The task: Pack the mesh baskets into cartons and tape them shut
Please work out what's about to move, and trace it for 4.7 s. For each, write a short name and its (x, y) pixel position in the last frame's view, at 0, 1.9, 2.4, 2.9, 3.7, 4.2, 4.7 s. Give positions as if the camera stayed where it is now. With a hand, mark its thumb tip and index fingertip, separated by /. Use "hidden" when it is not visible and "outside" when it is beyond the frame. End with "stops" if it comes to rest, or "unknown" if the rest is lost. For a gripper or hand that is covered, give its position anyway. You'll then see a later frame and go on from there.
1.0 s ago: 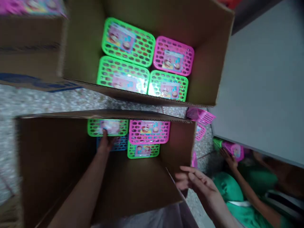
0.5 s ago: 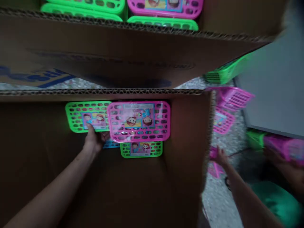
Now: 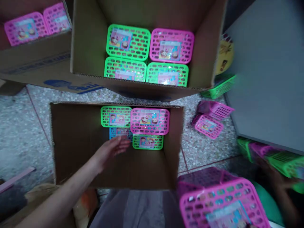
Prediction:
pink mesh basket: (222, 203) (147, 148) stops
green mesh basket: hidden hidden (124, 171) (110, 146) (111, 137) (116, 138) (114, 138)
left hand: (121, 139)/(126, 139) (138, 130)/(136, 123) (75, 141)/(101, 136) (94, 150)/(88, 150) (118, 140)/(114, 131) (124, 140)/(117, 131) unknown

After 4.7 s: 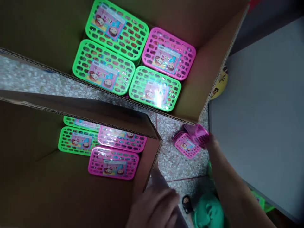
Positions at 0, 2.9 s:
pink mesh basket: (198, 134) (39, 131)
pink mesh basket: (187, 145) (92, 152)
right hand: (207, 130)/(205, 132) (35, 113)/(49, 107)

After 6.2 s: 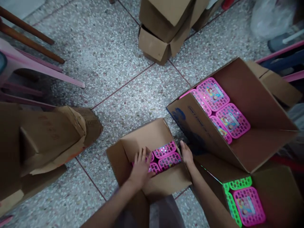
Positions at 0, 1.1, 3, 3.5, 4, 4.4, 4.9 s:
cardboard carton with blue print: (150, 163) (156, 153) (153, 151) (155, 150) (157, 155) (161, 154) (165, 150)
left hand: (151, 173)/(150, 154) (137, 132)/(140, 126) (146, 165)/(139, 163) unknown
right hand: (180, 139)/(179, 141) (178, 141)/(177, 144) (165, 148)/(178, 143) (166, 148)/(177, 143) (167, 145)/(177, 140) (167, 141)/(177, 137) (178, 139)/(179, 138)

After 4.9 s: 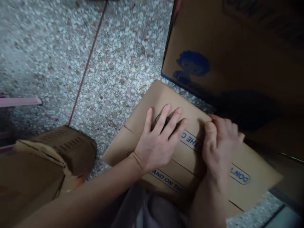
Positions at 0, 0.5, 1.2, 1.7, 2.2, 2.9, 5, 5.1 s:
cardboard carton with blue print: (188, 155) (184, 160) (174, 149) stops
blue and orange tape dispenser: hidden hidden hidden hidden (294, 150) (184, 160) (186, 149) (202, 162)
left hand: (179, 142)/(189, 124) (175, 142)/(182, 127) (172, 137)/(180, 124) (177, 141)/(186, 126) (75, 98)/(147, 111) (60, 151)/(83, 157) (147, 116)/(142, 112) (147, 116)/(143, 115)
right hand: (210, 125)/(206, 119) (193, 131)/(210, 118) (244, 128)/(244, 109) unknown

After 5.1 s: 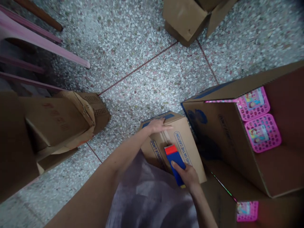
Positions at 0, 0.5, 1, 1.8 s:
blue and orange tape dispenser: (176, 163) (171, 162) (178, 188) (188, 217)
left hand: (173, 127)/(165, 122) (176, 142)/(184, 134) (176, 145)/(183, 138) (183, 168)/(192, 163)
right hand: (172, 160)/(174, 166) (172, 163)/(175, 168) (187, 193)/(187, 197) (196, 221)/(197, 222)

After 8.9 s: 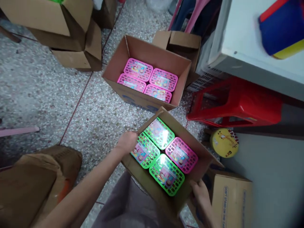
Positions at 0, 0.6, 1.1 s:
cardboard carton with blue print: (169, 161) (153, 167) (146, 170)
left hand: (134, 140)/(134, 141) (158, 169)/(145, 152) (155, 169)/(146, 152)

